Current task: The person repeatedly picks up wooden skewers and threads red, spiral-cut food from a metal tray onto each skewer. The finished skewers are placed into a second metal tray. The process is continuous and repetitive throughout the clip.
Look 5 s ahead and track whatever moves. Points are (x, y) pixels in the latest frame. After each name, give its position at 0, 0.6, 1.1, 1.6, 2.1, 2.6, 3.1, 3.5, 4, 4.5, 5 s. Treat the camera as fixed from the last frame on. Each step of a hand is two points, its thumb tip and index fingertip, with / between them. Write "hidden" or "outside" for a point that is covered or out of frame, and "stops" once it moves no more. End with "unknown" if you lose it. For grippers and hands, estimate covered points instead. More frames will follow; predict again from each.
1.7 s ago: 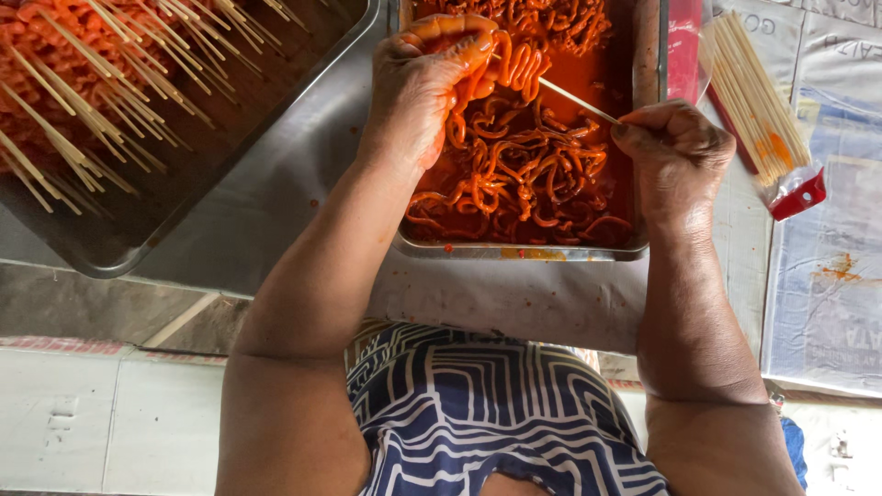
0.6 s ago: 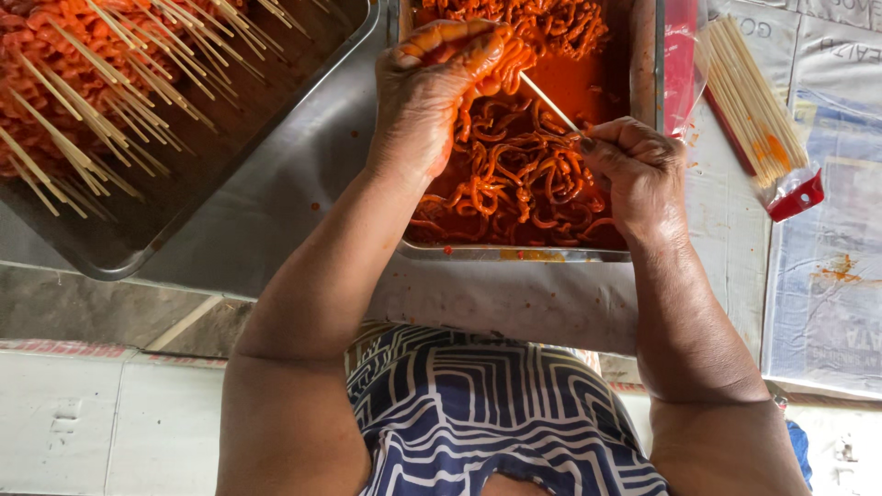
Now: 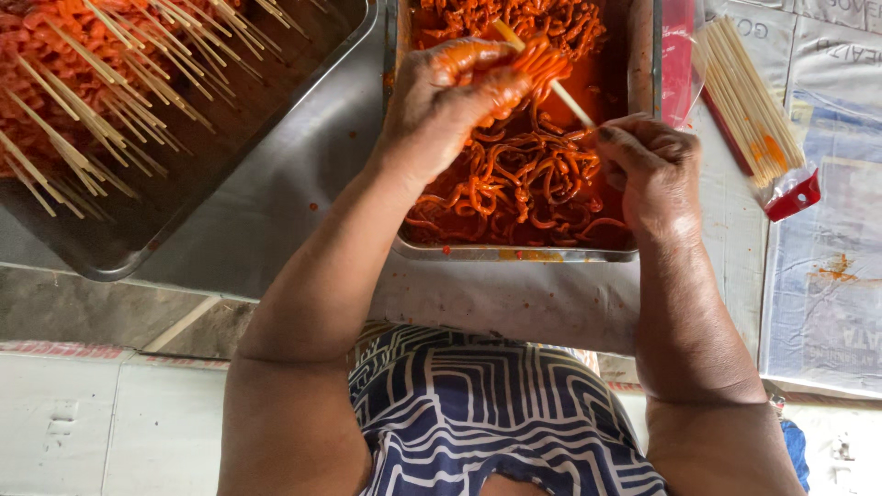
wooden skewer with threaded red food: (547, 77) (545, 84) (541, 80) (563, 63) (549, 85) (545, 78) (542, 67) (547, 75) (541, 83) (540, 89) (529, 75)
left hand: (512, 79)/(519, 65) (475, 35)/(478, 22) (477, 39)/(482, 27) (489, 48)/(500, 49) (479, 42)/(484, 34) (487, 49)/(488, 34) (484, 46)/(490, 40) (488, 40)/(486, 36) (480, 35)/(480, 39) (479, 38)/(479, 36) (483, 37)/(484, 24)
right hand: (603, 136)/(597, 137) (616, 130)/(621, 129) (601, 133)/(603, 137) (608, 125)/(610, 125) (617, 133)/(628, 130) (607, 129)/(619, 131) (605, 124)/(604, 130) (614, 130)/(615, 125) (622, 134)/(630, 135) (624, 139)/(632, 135) (595, 134)/(600, 137)

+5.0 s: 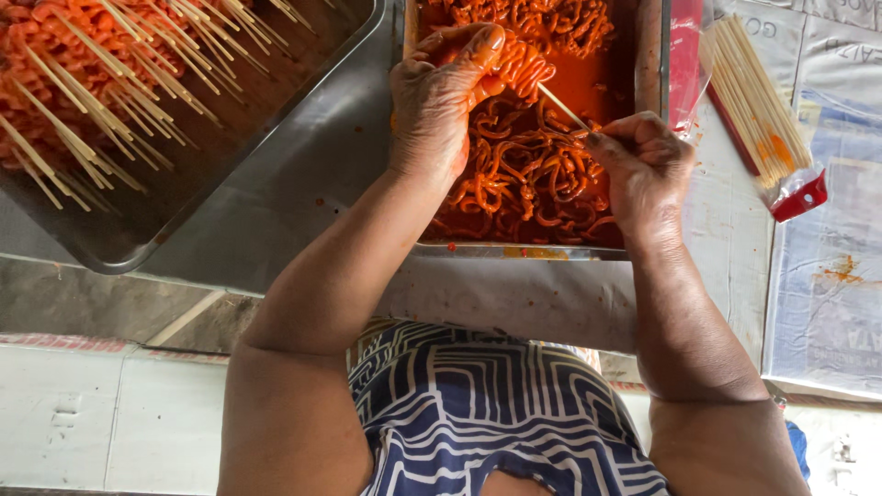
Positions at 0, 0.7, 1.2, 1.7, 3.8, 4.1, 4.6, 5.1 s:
wooden skewer with threaded red food: (532, 79) (538, 93) (546, 101) (593, 77) hidden hidden hidden (618, 59)
long red marinated food strand: hidden hidden hidden hidden hidden hidden (519, 112) (494, 99)
left hand: (487, 40)/(487, 28) (520, 69)/(524, 63) (558, 118)/(561, 99) (547, 92)/(542, 75) (527, 94)/(534, 87) (488, 105)/(490, 102) (505, 95)/(501, 99) (511, 39)/(510, 22)
right hand: (596, 137)/(601, 140) (586, 145)/(590, 147) (590, 148)/(599, 150) (630, 118)/(627, 119) (727, 67)/(728, 94) (728, 72)/(733, 106) (701, 77)/(704, 97) (647, 104)/(649, 115)

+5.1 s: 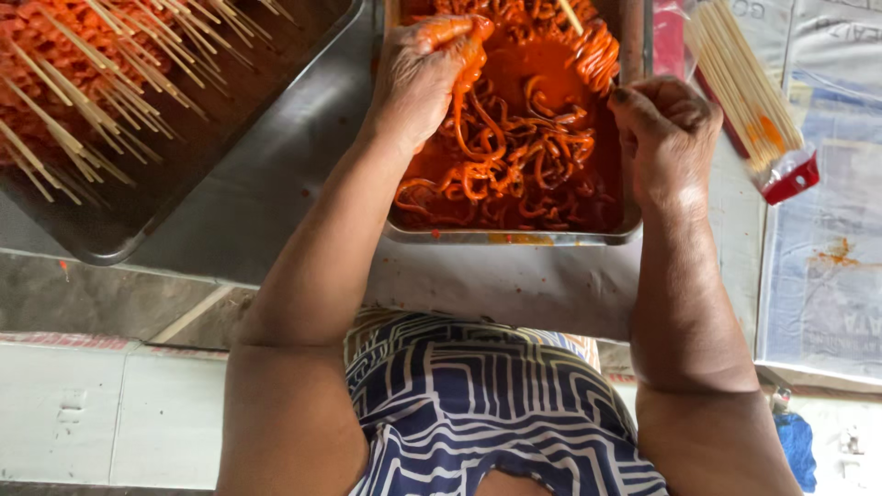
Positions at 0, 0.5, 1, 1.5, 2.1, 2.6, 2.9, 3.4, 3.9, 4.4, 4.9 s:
wooden skewer with threaded red food: (590, 50) (544, 75) (540, 86) (538, 86) (553, 81) (554, 83) (552, 83) (566, 70) (557, 82) (553, 81) (542, 79)
long red marinated food strand: (469, 94) (455, 91) (447, 99) (452, 98) (460, 99) (462, 90) (468, 87) (478, 80) (470, 71) (471, 66) (477, 61)
left hand: (481, 32)/(481, 15) (450, 8)/(464, 10) (444, 17)/(460, 30) (452, 24)/(466, 21) (468, 43)/(472, 33) (453, 32)/(458, 25) (471, 35)/(480, 29) (481, 60)/(486, 49) (459, 31)/(463, 26) (457, 27)/(463, 24) (467, 37)/(476, 26)
right hand: (621, 95)/(624, 106) (595, 113)/(598, 118) (590, 117)/(594, 123) (581, 120)/(587, 126) (597, 114)/(605, 116) (603, 115)/(615, 114) (596, 116)/(608, 114) (608, 108)/(619, 109) (612, 117)/(627, 112) (602, 116)/(619, 112) (588, 117)/(601, 114)

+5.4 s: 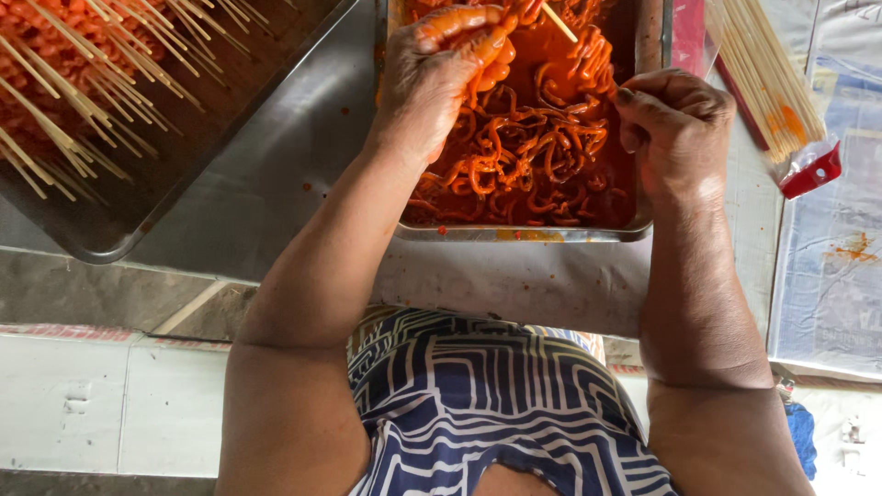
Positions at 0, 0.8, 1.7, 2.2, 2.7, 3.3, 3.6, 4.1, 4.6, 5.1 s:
wooden skewer with threaded red food: (579, 45) (567, 60) (582, 43) (575, 56) (566, 56) (590, 38) (578, 56) (571, 56) (561, 51) (549, 57)
left hand: (496, 31)/(501, 13) (470, 4)/outside (491, 28)/(493, 12) (465, 5)/outside (466, 2)/(471, 4) (489, 27)/(492, 14) (474, 11)/(478, 6) (464, 8)/outside (466, 8)/outside (475, 14)/(482, 2)
right hand: (625, 94)/(624, 91) (624, 99)/(630, 93) (643, 88)/(647, 93) (639, 96)/(649, 91) (625, 94)/(636, 93) (639, 88)/(655, 89) (644, 94)/(658, 95) (637, 100)/(657, 94) (622, 96)/(630, 97) (601, 105)/(607, 111)

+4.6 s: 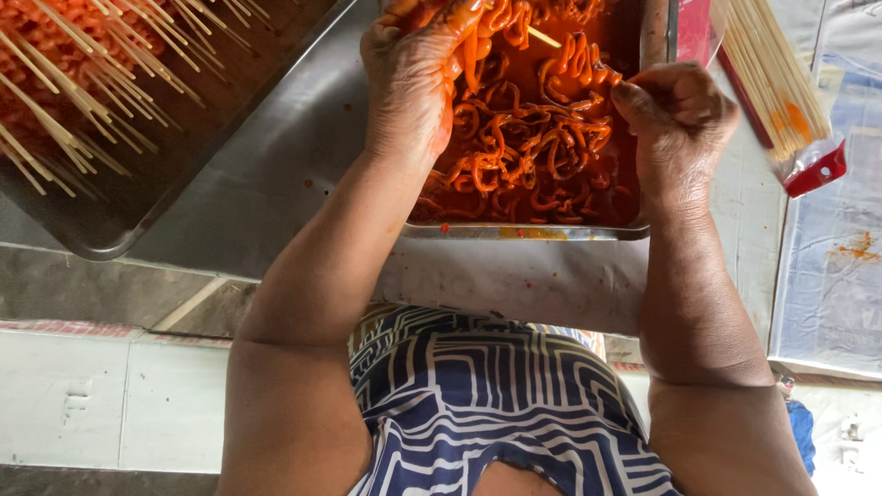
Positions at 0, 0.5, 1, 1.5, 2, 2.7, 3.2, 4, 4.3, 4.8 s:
wooden skewer with threaded red food: (562, 48) (550, 54) (570, 49) (565, 57) (551, 58) (549, 53) (543, 57) (568, 46) stops
long red marinated food strand: (491, 30) (490, 29) (504, 22) (495, 37) (490, 37) (531, 39) (524, 40) (527, 38) (487, 69) (468, 57)
left hand: (467, 4)/outside (476, 10)/outside (486, 16)/outside (462, 2)/(464, 12) (472, 2)/(478, 9) (520, 45)/(525, 30) (527, 47)/(526, 32) (532, 77)/(538, 16) (498, 35)/(509, 20) (477, 10)/(477, 1)
right hand: (624, 93)/(632, 95) (602, 103)/(609, 109) (634, 89)/(642, 94) (642, 99)/(646, 95) (617, 99)/(626, 94) (614, 93)/(627, 97) (607, 93)/(607, 104) (628, 95)/(627, 100) (641, 86)/(647, 91) (655, 91)/(660, 97)

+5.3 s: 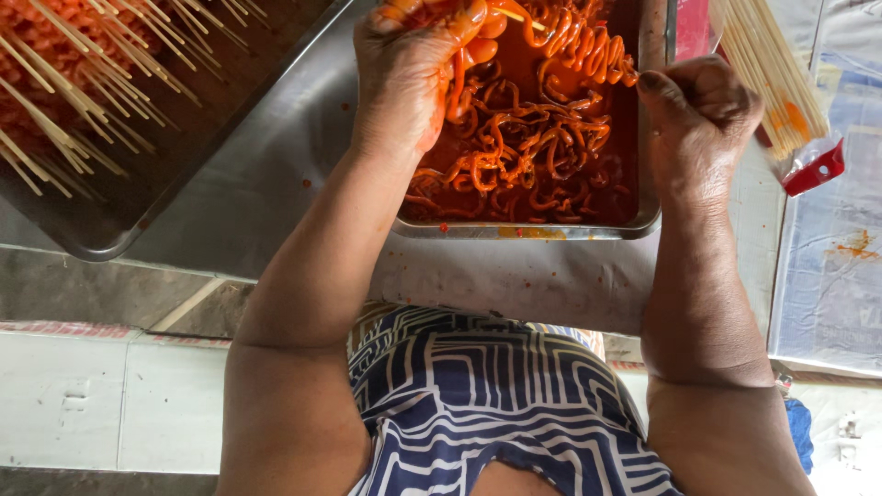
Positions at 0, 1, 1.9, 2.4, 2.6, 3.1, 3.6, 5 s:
wooden skewer with threaded red food: (576, 44) (568, 59) (557, 48) (577, 27) (565, 49) (570, 35) (567, 36) (548, 42)
long red marinated food strand: (477, 44) (470, 60) (501, 45) (505, 30) (496, 40) (494, 29) (509, 25) (493, 32)
left hand: (471, 5)/outside (477, 20)/(481, 21) (498, 27)/(488, 4) (504, 25)/(508, 19) (487, 14)/(489, 10) outside (497, 29)/(499, 7) (481, 15)/(475, 9)
right hand: (650, 85)/(657, 91) (644, 91)/(668, 91) (628, 86)/(649, 92) (642, 81)/(643, 92) (644, 88)/(653, 87) (651, 86)/(658, 84) (635, 83)/(644, 84) (621, 88)/(629, 87)

